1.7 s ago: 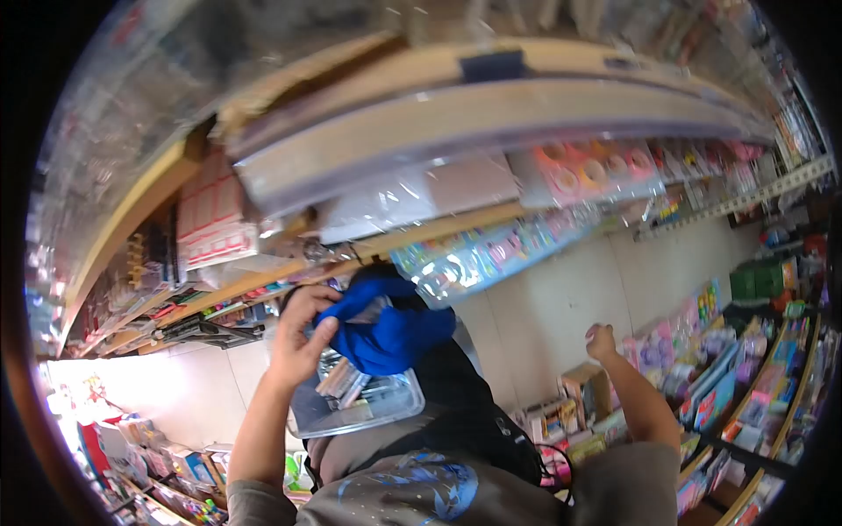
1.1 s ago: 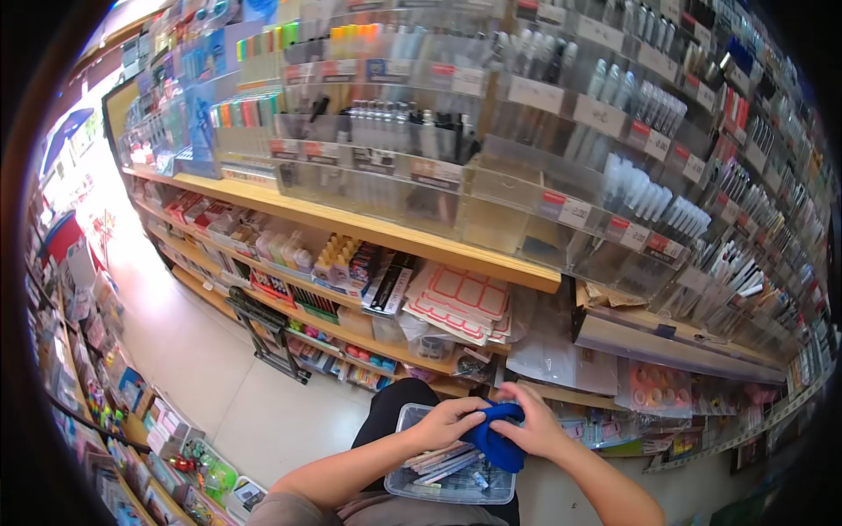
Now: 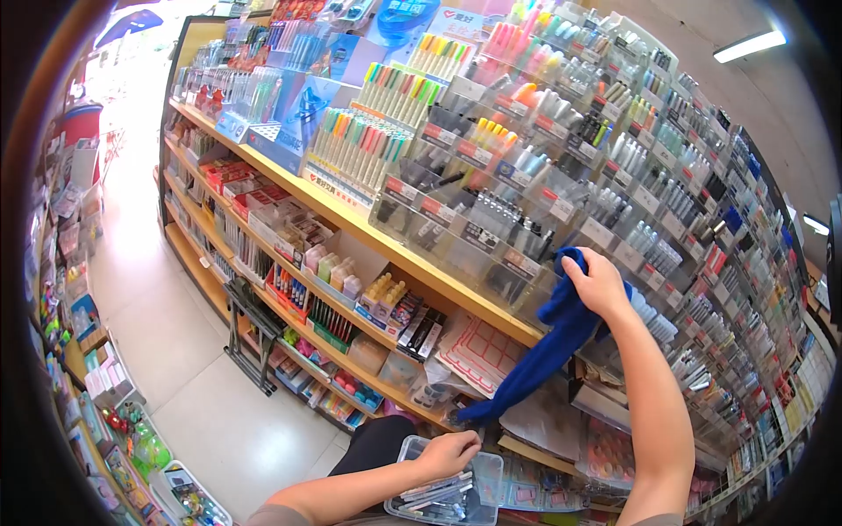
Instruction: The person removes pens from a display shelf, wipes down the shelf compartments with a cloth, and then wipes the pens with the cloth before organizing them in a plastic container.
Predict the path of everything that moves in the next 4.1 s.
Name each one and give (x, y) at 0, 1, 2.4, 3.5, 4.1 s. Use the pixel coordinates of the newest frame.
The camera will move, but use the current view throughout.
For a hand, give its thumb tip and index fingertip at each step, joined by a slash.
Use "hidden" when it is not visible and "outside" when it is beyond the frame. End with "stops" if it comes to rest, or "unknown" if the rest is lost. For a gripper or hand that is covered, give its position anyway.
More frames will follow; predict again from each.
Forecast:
blue cloth: (553, 335) (544, 337) (546, 323) (546, 326) (542, 312)
right hand: (567, 258)/(573, 258) (592, 303)/(596, 283) (574, 256)/(572, 247) (571, 223)/(576, 255) (551, 226)/(550, 283)

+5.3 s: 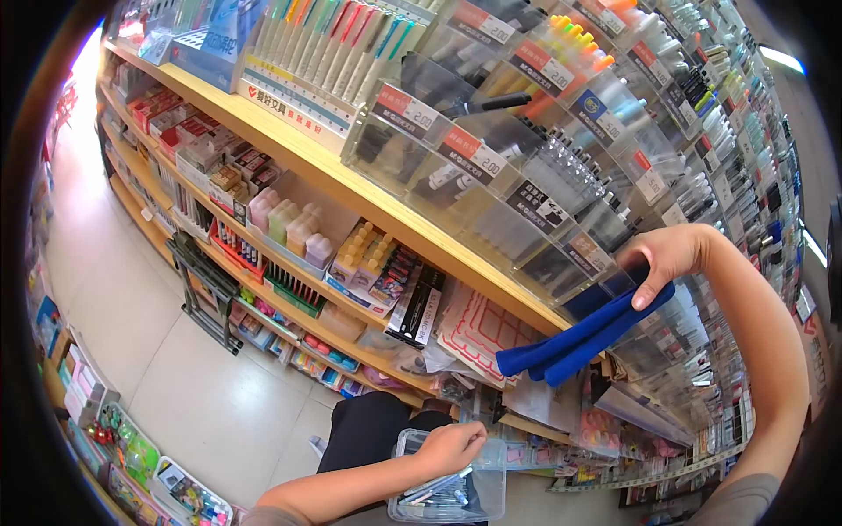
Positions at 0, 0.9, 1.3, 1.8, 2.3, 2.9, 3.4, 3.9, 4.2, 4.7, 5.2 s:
blue cloth: (585, 331) (705, 243) (727, 335) outside (536, 525) (512, 510) (518, 475) (474, 436) (473, 454) (475, 452) (480, 458)
clear plastic container: (447, 479) (450, 481) (449, 478) (447, 471) (443, 467) (435, 463) (431, 457) (441, 468) (445, 467) stops
small black rectangular pad: hidden hidden hidden (644, 399) (644, 399) (644, 399) (644, 399) (644, 399) (644, 399) (649, 397) (611, 432)
left hand: (484, 442)/(480, 437) (493, 450)/(489, 446) (495, 454)/(490, 449) (500, 456)/(494, 451) (502, 450)/(495, 447) (481, 450)/(478, 443) (471, 440)/(473, 430) (491, 434)/(489, 430) (493, 440)/(491, 436) (500, 437)/(497, 434) (562, 456)/(572, 440)
right hand: (637, 314)/(619, 289) (786, 240)/(774, 207) (789, 367)/(791, 341) (653, 505)/(652, 502) (586, 519)/(578, 522) outside/(548, 517) (569, 468)/(558, 471) (500, 491)/(500, 479) (661, 414)/(661, 410) (657, 397)/(654, 398) (624, 425)/(621, 429)

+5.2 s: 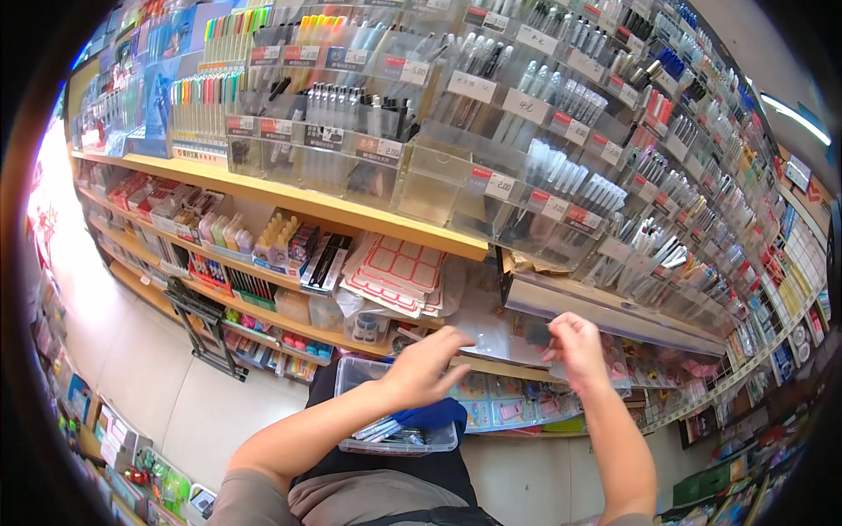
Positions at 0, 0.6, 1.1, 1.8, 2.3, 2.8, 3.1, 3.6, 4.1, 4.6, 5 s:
small black rectangular pad: (538, 334) (562, 434) (576, 491) (535, 505) (525, 497) (527, 501) (527, 499) (521, 498) (521, 492) (521, 486) (534, 495)
left hand: (466, 365)/(470, 343) (569, 437)/(555, 446) (529, 490)/(523, 492) (510, 487)/(515, 483) (525, 495)/(522, 495) (514, 482)/(512, 486) (525, 502)/(530, 494) (522, 489)/(515, 495) (519, 493)/(516, 490) (520, 486)/(516, 484) (511, 465)/(508, 475)
right hand: (554, 323)/(551, 329) (565, 424)/(565, 427) (583, 485)/(579, 488) (539, 499)/(536, 502) (533, 498)/(527, 497) (537, 499)/(535, 499) (536, 502)/(535, 496) (530, 503)/(532, 495) (529, 496)/(529, 494) (541, 500)/(537, 501) (534, 494)/(535, 496)

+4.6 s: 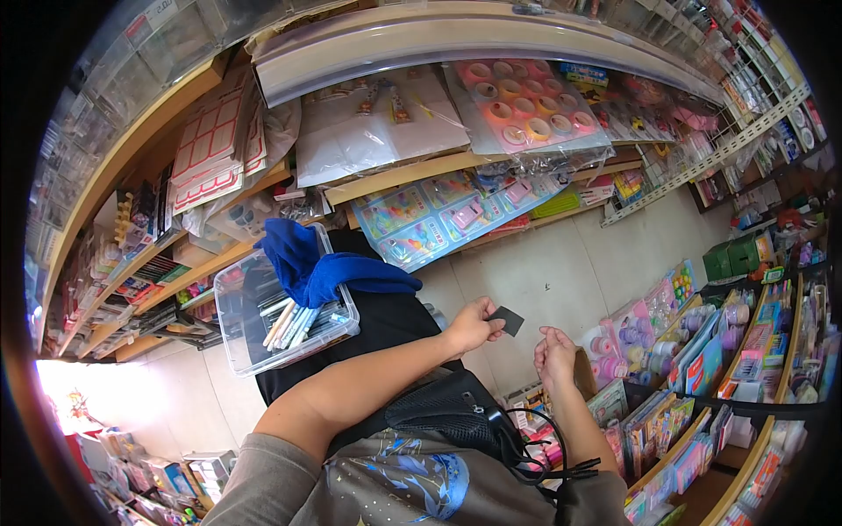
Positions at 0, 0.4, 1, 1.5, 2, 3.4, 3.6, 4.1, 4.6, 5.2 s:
blue cloth: (320, 270) (320, 270) (320, 270) (320, 270) (320, 270) (320, 270) (320, 270) (320, 270) (307, 267) (310, 243)
clear plastic container: (286, 302) (286, 302) (286, 302) (286, 302) (286, 302) (286, 302) (286, 302) (286, 302) (279, 315) (262, 317)
small black rectangular pad: (507, 321) (528, 328) (529, 318) (550, 288) outside hidden hidden hidden (121, 52) (136, 99)
left hand: (505, 322)/(497, 320) (482, 296)/(486, 307) (510, 312)/(513, 333) (508, 298)/(517, 295) (138, 8)/outside unknown
right hand: (543, 330)/(539, 331) (527, 328)/(529, 329) (530, 327)/(534, 326) (550, 302)/(551, 291) unknown

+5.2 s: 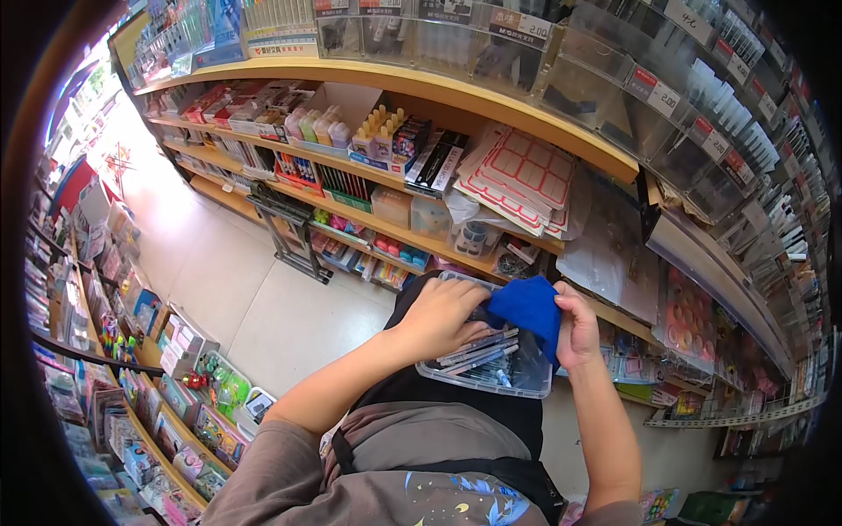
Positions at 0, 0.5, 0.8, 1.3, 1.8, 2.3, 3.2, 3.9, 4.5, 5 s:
blue cloth: (529, 309) (546, 319) (515, 312) (566, 293) (630, 327) (633, 375) (565, 330) (546, 320) (542, 312) (537, 321)
pair of pastel pens: hidden hidden hidden hidden hidden hidden (469, 343) (501, 335) (496, 341) (499, 329)
left hand: (480, 320)/(487, 301) (498, 300)/(512, 290) (543, 288)/(540, 292) (606, 225)/(607, 235) (675, 223)/(673, 233) (554, 298)/(550, 291) (469, 336)/(473, 330) (504, 346)/(508, 349) (502, 354)/(506, 355) (504, 339)/(508, 342)
right hand: (558, 298)/(552, 298) (567, 312)/(569, 302) (547, 338)/(562, 315) (610, 332)/(604, 329) (619, 377)/(609, 353) (635, 379)/(623, 362) (588, 303)/(574, 298) (533, 314)/(535, 300) (536, 296)/(532, 302) (535, 302)/(527, 303)

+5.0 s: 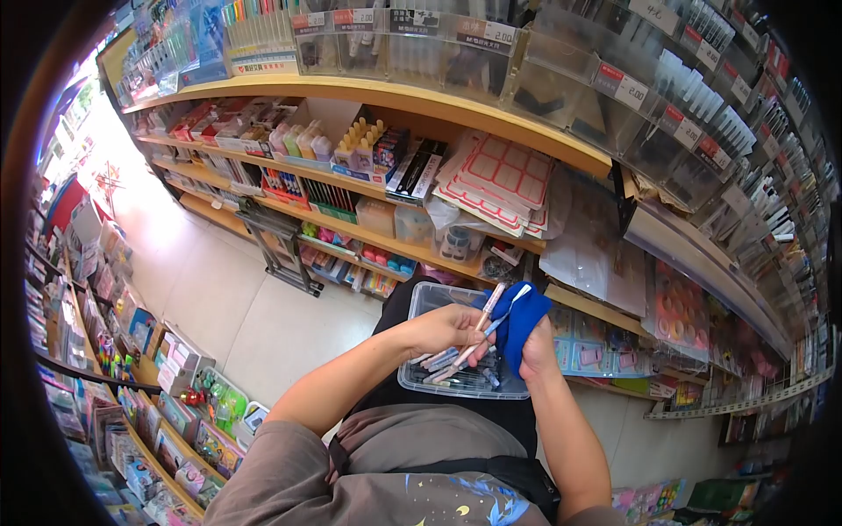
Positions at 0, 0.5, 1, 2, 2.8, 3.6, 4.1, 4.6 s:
blue cloth: (521, 320) (527, 315) (519, 329) (506, 336) (491, 336) (493, 326) (504, 326) (517, 321)
pair of pastel pens: (483, 329) (493, 326) (494, 331) (480, 299) (460, 285) (453, 281) (446, 272) (461, 289)
left hand: (488, 338)/(493, 342) (487, 344)/(488, 349) (484, 344)/(484, 347) (488, 301)/(493, 309) (470, 288)/(483, 284) (456, 278)/(469, 276) (444, 267)/(461, 263) (466, 288)/(478, 289)
right hand: (517, 300)/(509, 302) (540, 285)/(521, 289) (512, 296)/(507, 301) (477, 304)/(474, 300) (455, 310)/(455, 296) (470, 329)/(471, 306) (484, 322)/(481, 311) (509, 306)/(504, 302)

